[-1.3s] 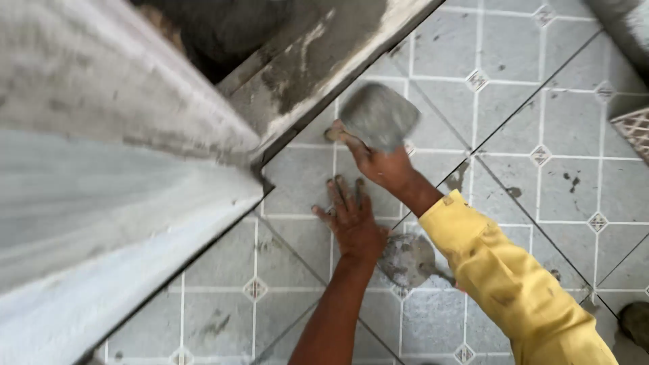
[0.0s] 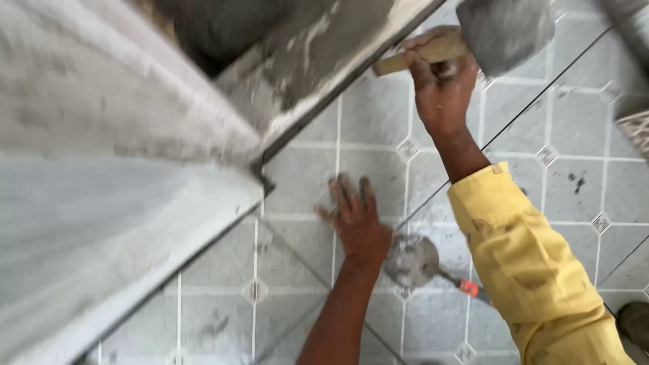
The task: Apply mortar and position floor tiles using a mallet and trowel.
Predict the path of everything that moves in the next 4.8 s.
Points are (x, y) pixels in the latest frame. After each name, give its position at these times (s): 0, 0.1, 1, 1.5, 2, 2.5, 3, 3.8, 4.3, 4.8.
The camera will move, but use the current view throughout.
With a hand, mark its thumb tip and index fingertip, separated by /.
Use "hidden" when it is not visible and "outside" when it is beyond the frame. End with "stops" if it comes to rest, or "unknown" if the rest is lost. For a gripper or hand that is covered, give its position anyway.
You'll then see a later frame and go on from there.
rubber mallet with wooden handle: (487, 36) (453, 47) (406, 106) (431, 106) (465, 84) (421, 97) (385, 101) (494, 160) outside (600, 242)
left hand: (392, 230)/(361, 179) (392, 226)/(362, 175) (294, 235)/(262, 203) (293, 236)/(263, 203) (290, 245)/(261, 214) (288, 246)/(260, 213) (286, 249)/(259, 214) (293, 241)/(269, 206) (399, 227)/(386, 167) (421, 190)/(422, 153)
right hand: (406, 55)/(416, 48) (399, 67)/(409, 60) (368, 114)/(370, 105) (365, 110)/(364, 100) (395, 95)/(396, 96) (378, 109)/(380, 107) (380, 115)/(389, 102) (458, 155)/(457, 150) (575, 256)/(590, 254) (539, 246)/(536, 244)

